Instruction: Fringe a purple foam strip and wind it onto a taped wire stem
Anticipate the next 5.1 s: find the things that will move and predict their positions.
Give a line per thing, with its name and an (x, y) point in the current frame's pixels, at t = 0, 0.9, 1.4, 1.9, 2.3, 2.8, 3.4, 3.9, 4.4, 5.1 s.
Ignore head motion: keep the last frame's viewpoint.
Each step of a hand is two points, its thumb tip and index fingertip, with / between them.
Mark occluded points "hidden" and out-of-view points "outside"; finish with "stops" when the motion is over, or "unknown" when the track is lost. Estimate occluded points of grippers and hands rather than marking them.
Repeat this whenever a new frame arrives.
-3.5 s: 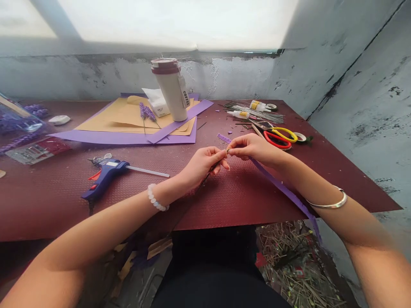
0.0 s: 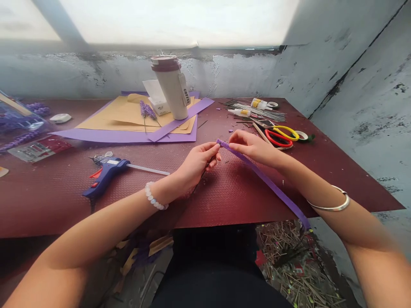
purple fringed foam strip: (267, 181) (264, 151) (259, 152) (256, 149) (268, 153) (279, 155) (229, 110) (234, 120) (231, 158) (226, 211)
thin dark wire stem: (203, 174) (204, 170) (198, 172) (200, 180) (204, 179) (199, 178) (174, 136) (178, 131) (183, 148) (189, 168)
blue hot glue gun: (109, 171) hidden hidden hidden (231, 160) (240, 150) (262, 141) (261, 128) (250, 135) (257, 134)
left hand: (221, 146)/(222, 152) (237, 117)/(241, 123) (231, 126)/(231, 133) (232, 131)/(230, 136) (233, 139)/(228, 143) (232, 118)/(228, 130) (169, 63)/(163, 69) (176, 90)/(182, 74) unknown

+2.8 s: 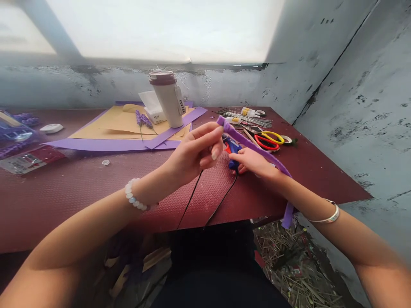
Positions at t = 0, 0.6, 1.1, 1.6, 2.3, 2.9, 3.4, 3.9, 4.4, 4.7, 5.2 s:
purple fringed foam strip: (265, 155) (223, 119) (227, 127) (226, 161) (224, 210) (227, 212) (228, 212) (231, 212) stops
thin dark wire stem: (199, 178) (177, 142) (177, 138) (181, 153) (187, 172) (183, 172) (195, 162) hidden hidden hidden hidden
blue hot glue gun: (234, 152) (252, 145) (250, 134) (241, 140) (247, 138) (242, 149) (243, 149) (237, 153) (235, 154) stops
left hand: (225, 126)/(222, 136) (173, 83)/(172, 90) (175, 102)/(180, 89) unknown
right hand: (227, 158)/(231, 161) (238, 141)/(242, 144) (243, 141)/(240, 140) (233, 140)/(234, 142) (239, 145)/(238, 143) (236, 158)/(234, 158) (235, 160)/(236, 161) (237, 168)/(237, 170) (232, 167)/(234, 169) (232, 168)/(234, 166) (232, 169)/(233, 165)

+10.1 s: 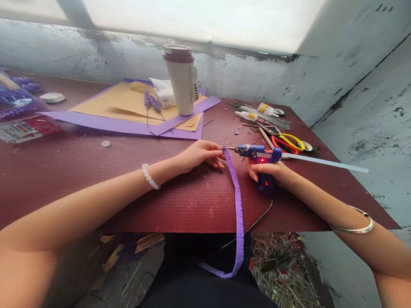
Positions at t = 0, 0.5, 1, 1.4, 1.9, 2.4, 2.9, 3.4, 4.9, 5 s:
blue hot glue gun: (263, 157) (263, 158) (262, 158) (260, 158) (259, 158) (260, 158) (260, 158) (259, 158) (252, 160) (252, 160)
left hand: (226, 155)/(226, 158) (225, 154)/(226, 158) (226, 155)/(226, 159) (227, 155)/(226, 159) (228, 155)/(227, 159) (227, 154)/(227, 158) (227, 154)/(227, 157) (225, 153)/(226, 156) (221, 144)/(221, 149) (222, 145)/(222, 150)
right hand: (249, 170)/(252, 170) (250, 169)/(249, 174) (249, 167)/(253, 173) (247, 166)/(254, 174) (244, 163)/(256, 177) (243, 163)/(257, 176) (242, 164)/(256, 178) (242, 165)/(256, 178) (249, 169)/(240, 160) (250, 171)/(242, 162)

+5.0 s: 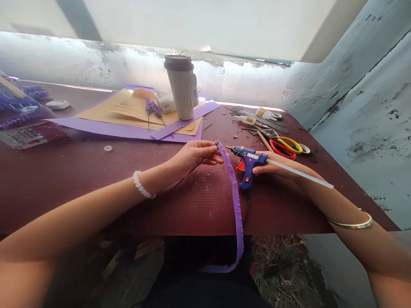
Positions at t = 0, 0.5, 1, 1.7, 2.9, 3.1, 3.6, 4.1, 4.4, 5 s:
purple fringed foam strip: (238, 214) (249, 222) (261, 232) (259, 232) (263, 233) (264, 234) (264, 235) (263, 235) (265, 235) (268, 236)
thin dark wire stem: (191, 170) (197, 176) hidden hidden hidden (179, 176) (181, 171) (178, 176) (176, 181) (179, 180)
blue hot glue gun: (249, 163) (246, 175) stops
left hand: (221, 148)/(220, 153) (238, 158)/(240, 161) (245, 169)/(245, 176) (240, 167)/(239, 174) (240, 169)/(240, 171) (238, 168)/(239, 172) (234, 169)/(236, 171) (236, 172)/(237, 168) (241, 176)/(241, 171) (241, 174)/(243, 167)
right hand: (248, 174)/(241, 164) (264, 150)/(268, 154) (247, 159)/(247, 165) (243, 173)/(245, 175) (247, 161)/(245, 173) (244, 159)/(245, 174) (245, 162)/(243, 174) (241, 165)/(241, 176) stops

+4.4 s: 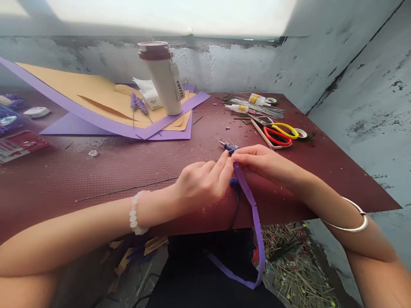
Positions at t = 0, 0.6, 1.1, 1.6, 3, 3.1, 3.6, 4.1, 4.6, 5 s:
purple fringed foam strip: (258, 229) (261, 230) (258, 229) (253, 228) (242, 225) (242, 225) stops
thin dark wire stem: (161, 181) (163, 180) (162, 168) (161, 158) (169, 169) (167, 166) (166, 168) (174, 175) (182, 182) hidden
left hand: (230, 170)/(232, 164) (230, 168)/(234, 159) (230, 164)/(228, 167) (228, 157)/(227, 161) (227, 152)/(227, 156) (226, 152)/(226, 155) (225, 155)/(226, 159) (224, 157)/(230, 160) (229, 158)/(234, 161) (231, 157)/(234, 160)
right hand: (228, 160)/(229, 169) (228, 160)/(232, 168) (225, 160)/(232, 168) (228, 158)/(231, 169) (229, 163)/(228, 159) (229, 160)/(229, 159) stops

